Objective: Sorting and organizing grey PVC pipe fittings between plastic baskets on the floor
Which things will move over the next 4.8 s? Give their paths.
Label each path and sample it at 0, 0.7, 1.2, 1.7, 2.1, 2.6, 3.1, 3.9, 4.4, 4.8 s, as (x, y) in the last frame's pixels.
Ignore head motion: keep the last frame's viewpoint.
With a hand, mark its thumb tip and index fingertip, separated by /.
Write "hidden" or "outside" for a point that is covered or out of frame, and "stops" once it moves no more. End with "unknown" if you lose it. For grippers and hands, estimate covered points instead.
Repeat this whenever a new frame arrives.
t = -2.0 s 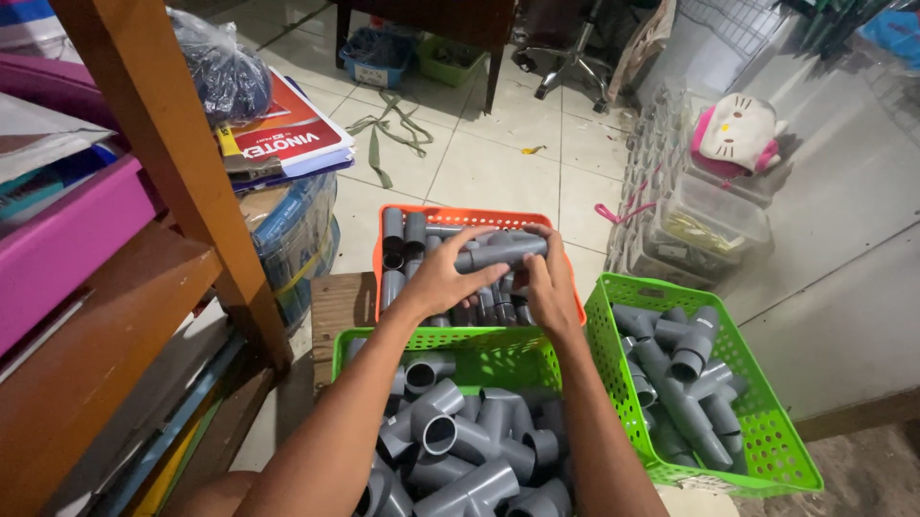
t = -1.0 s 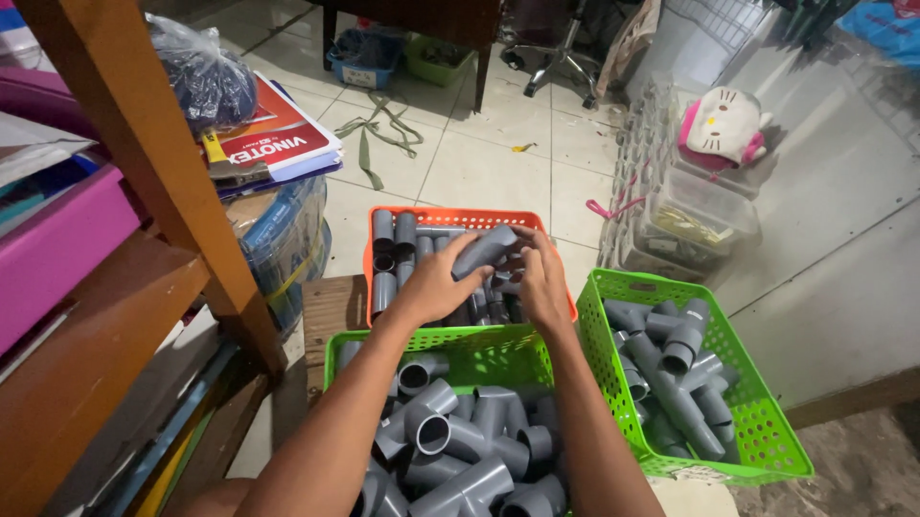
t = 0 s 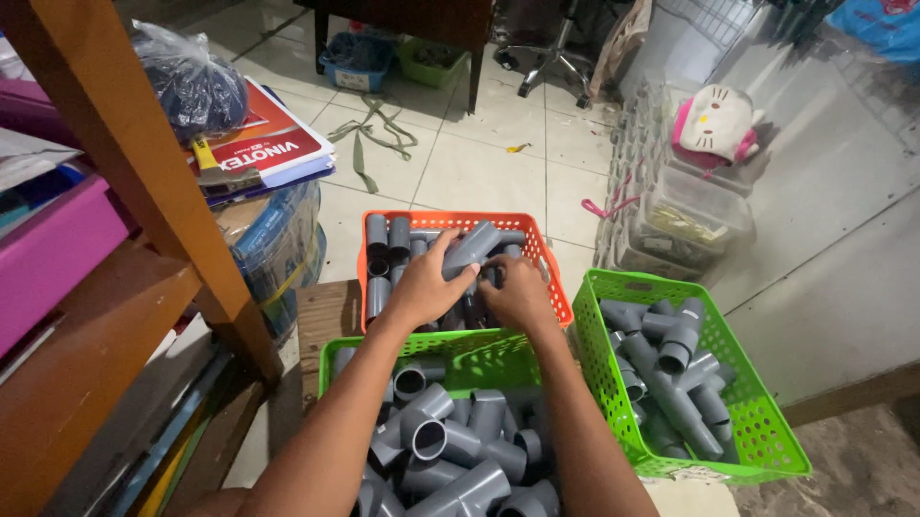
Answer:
short grey PVC pipe: (503, 261) (526, 247) (521, 247) (521, 246) (524, 244) (508, 229) (491, 216) (484, 213) (482, 207) (469, 208)
left hand: (478, 269)/(464, 233) (481, 282)/(471, 240) (484, 289)/(480, 246) (488, 291)/(484, 246) (489, 291)/(484, 245) (488, 271)/(486, 235) (475, 260)/(472, 227) (474, 256)/(460, 241) (466, 248)/(466, 246) (459, 240)/(459, 252)
right hand: (483, 280)/(484, 264) (540, 236)/(545, 233) (538, 238)/(530, 232) (531, 244)/(530, 231) (522, 240)/(522, 228) (507, 242)/(522, 211) (499, 248)/(515, 208) (471, 302)/(488, 292) (468, 311)/(478, 287) (465, 309)/(475, 286)

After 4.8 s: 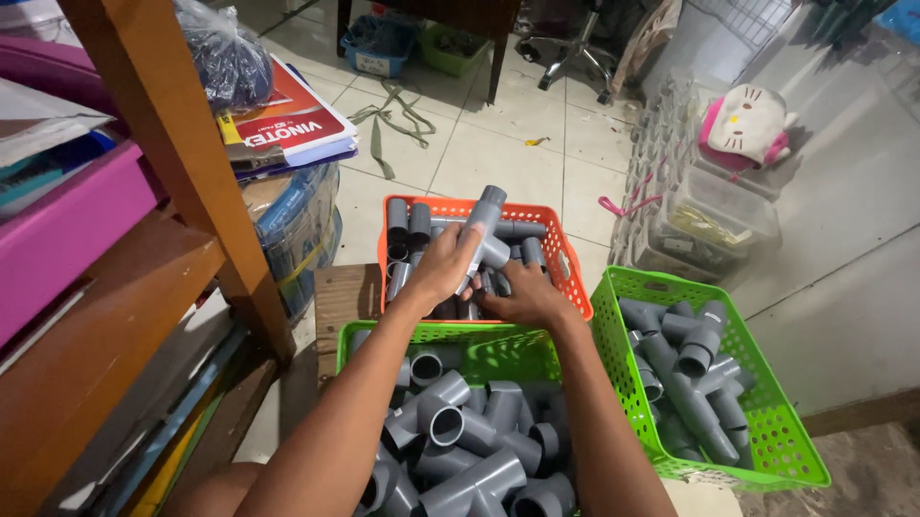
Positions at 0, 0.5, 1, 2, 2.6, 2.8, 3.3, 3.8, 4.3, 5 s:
grey PVC tee fitting: (479, 236) (466, 236) (463, 241) (462, 235) (473, 241) (480, 244) (494, 240) (514, 242) (595, 219) (714, 424)
short grey PVC pipe: (493, 197) (476, 196) (473, 200) (464, 194) (467, 198) (467, 202) (476, 216) (495, 219) (583, 185) hidden
short grey PVC pipe: hidden (499, 274) (519, 250) (504, 237) hidden hidden hidden hidden hidden hidden
left hand: (482, 229)/(480, 242) (464, 227)/(467, 198) (488, 237)/(481, 188) (476, 222)/(457, 182) (482, 240)/(459, 191) (485, 252)/(453, 192) (494, 253)/(465, 211) (475, 226)/(487, 221) (488, 250)/(494, 244) (487, 250)/(493, 254)
right hand: (483, 300)/(493, 277) (483, 291)/(482, 269) (507, 259)/(521, 245) (508, 248)/(513, 222) (466, 296)/(489, 218) (483, 294)/(498, 219) (490, 279)/(500, 218) (503, 263)/(516, 222) (568, 244)/(599, 203) (695, 435)/(706, 382)

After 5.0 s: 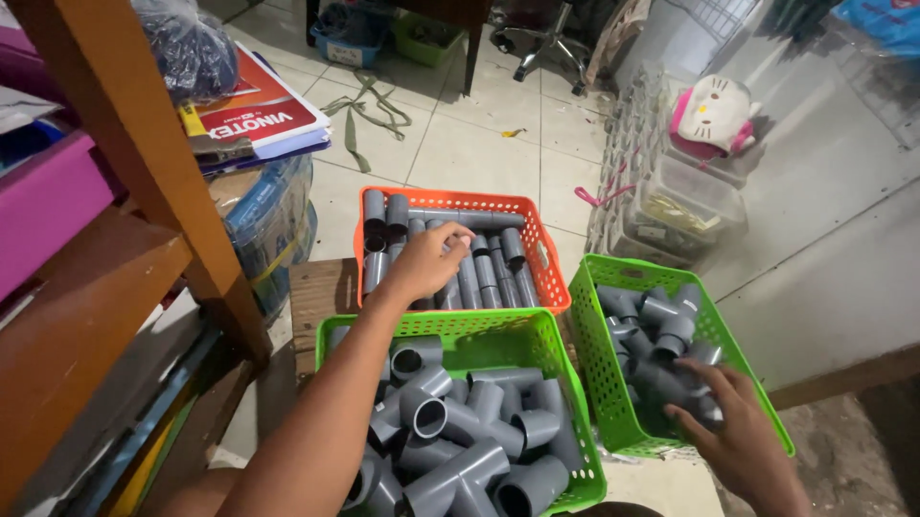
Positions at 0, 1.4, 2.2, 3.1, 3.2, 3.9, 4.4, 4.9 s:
grey PVC tee fitting: (687, 402) (674, 429) stops
grey PVC tee fitting: (474, 428) (494, 395) (458, 220) (465, 231) (464, 228) (459, 235) (451, 223) (453, 223)
short grey PVC pipe: hidden hidden hidden hidden hidden (491, 265) (494, 241) (495, 236)
left hand: (466, 239)/(472, 244) (462, 239)/(468, 242) (469, 235)/(447, 209) (470, 222)/(452, 209) (476, 220)/(453, 210) (461, 223)/(438, 209) (459, 228)/(421, 198) (445, 206)/(421, 201)
right hand: (670, 413)/(679, 363) (501, 369)/(492, 342) (517, 228)/(518, 217) (490, 268)/(497, 238) (492, 268)/(496, 239) (479, 275)/(479, 248) (487, 247)/(497, 230) (503, 240)/(492, 218)

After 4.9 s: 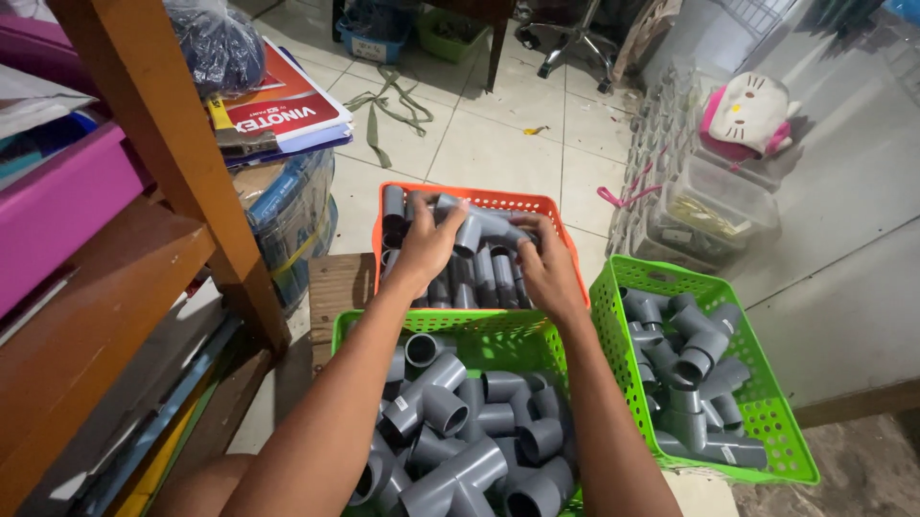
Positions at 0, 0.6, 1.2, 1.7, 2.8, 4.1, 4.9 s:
grey PVC tee fitting: (471, 223) (487, 252) (488, 269) (471, 236) (455, 234) (458, 231) (463, 237)
short grey PVC pipe: (515, 237) (521, 250) hidden hidden (430, 192) (428, 188) (441, 198)
short grey PVC pipe: hidden hidden hidden hidden (490, 281) (525, 241) (505, 225)
left hand: (464, 205)/(440, 200) (500, 259)/(496, 238) (501, 267)/(513, 231) (482, 233)/(475, 178) (462, 220)/(417, 186) (464, 215)/(415, 189) (471, 217)/(428, 193)
right hand: (523, 241)/(512, 219) (530, 225)/(531, 191) (529, 224)/(520, 199) (474, 264)/(482, 217) (471, 298)/(473, 276) (507, 242)/(516, 237) (507, 233)/(506, 225)

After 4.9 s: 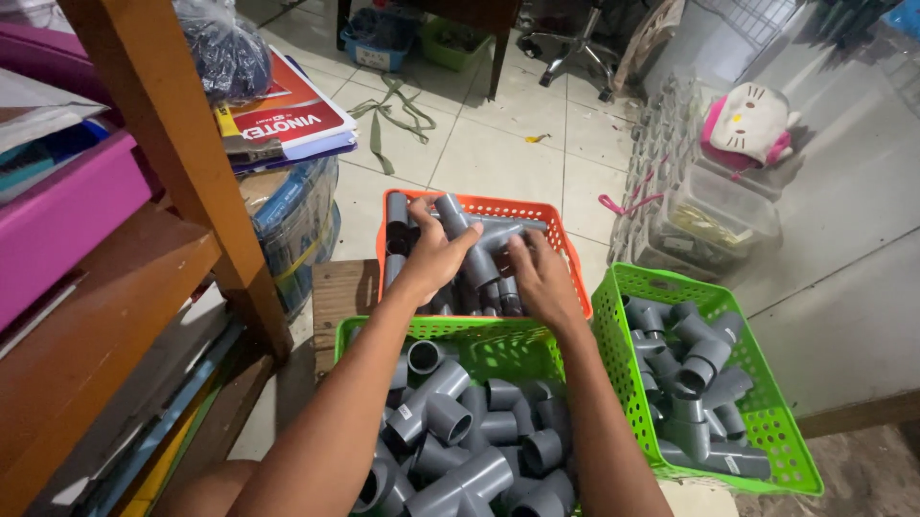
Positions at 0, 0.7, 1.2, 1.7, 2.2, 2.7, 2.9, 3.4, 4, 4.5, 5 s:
grey PVC tee fitting: (469, 244) (498, 249) (501, 248) (484, 228) (479, 229) (484, 234) (488, 236) (498, 248) (501, 239) (538, 237) (690, 261)
short grey PVC pipe: (510, 233) (507, 207) (476, 212) (451, 197) (447, 198) (452, 202) (460, 203) (483, 211) (473, 204) (521, 218) (658, 242)
short grey PVC pipe: hidden hidden hidden hidden hidden (492, 286) (531, 249) (550, 239) (532, 212) (559, 217) (712, 223)
left hand: (476, 224)/(434, 200) (464, 231)/(466, 198) (498, 249)/(474, 209) (491, 233)/(445, 199) (489, 245)/(441, 203) (490, 248)/(447, 204) (492, 250)/(457, 202) (499, 266)/(478, 205) (487, 252)/(459, 201) (505, 261)/(525, 207) (490, 256)/(505, 254)
right hand: (512, 240)/(511, 232) (508, 271)/(537, 201) (525, 256)/(541, 198) (486, 281)/(485, 271) (474, 307)/(482, 295) (478, 298)/(483, 287) (521, 250)/(535, 240) (576, 224)/(556, 219) (513, 237)/(544, 211) (505, 241)/(526, 216) (636, 272)/(674, 239)

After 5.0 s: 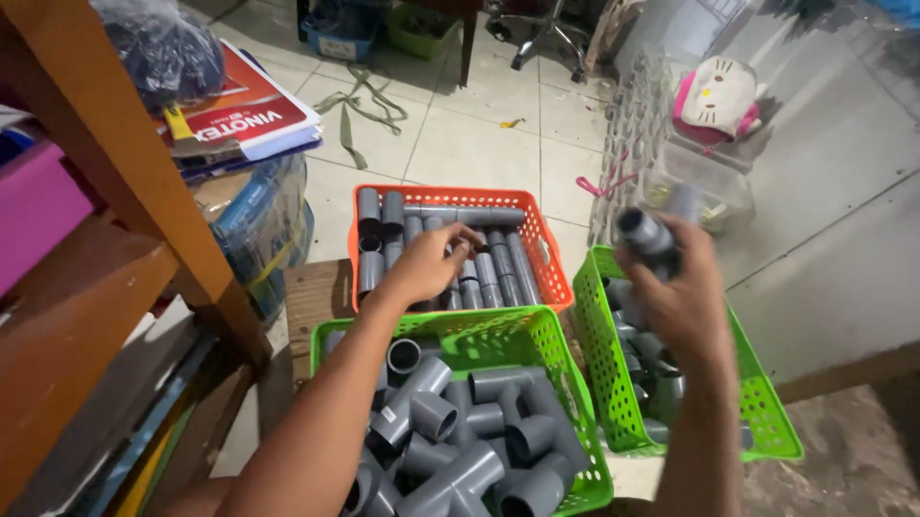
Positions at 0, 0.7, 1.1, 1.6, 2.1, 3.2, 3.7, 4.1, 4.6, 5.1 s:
grey PVC tee fitting: (664, 241) (665, 308) (703, 319) (747, 389) (744, 390) stops
grey PVC tee fitting: (536, 490) (536, 490) (536, 490) (536, 490) (536, 490) (522, 484) (540, 256) (447, 213) (449, 222) (433, 197)
short grey PVC pipe: (632, 223) (620, 311) (653, 316) hidden hidden hidden hidden hidden hidden hidden
short grey PVC pipe: (684, 201) (653, 271) (702, 276) hidden hidden hidden hidden hidden hidden hidden
left hand: (466, 248)/(482, 244) (467, 245)/(477, 248) (465, 249)/(478, 251) (469, 248)/(477, 249) (469, 248)/(478, 250) (467, 250)/(476, 248) (459, 208)/(466, 215) (466, 213)/(435, 200) (469, 226)/(428, 203) (453, 205)/(414, 184)
right hand: (612, 255)/(648, 219) (629, 326)/(638, 274) (684, 347)/(684, 303) (734, 385)/(763, 365) (736, 383)/(746, 392) outside/(505, 460) (542, 243)/(535, 242) (488, 222)/(489, 215) (463, 284)/(478, 282) (458, 281)/(472, 282)

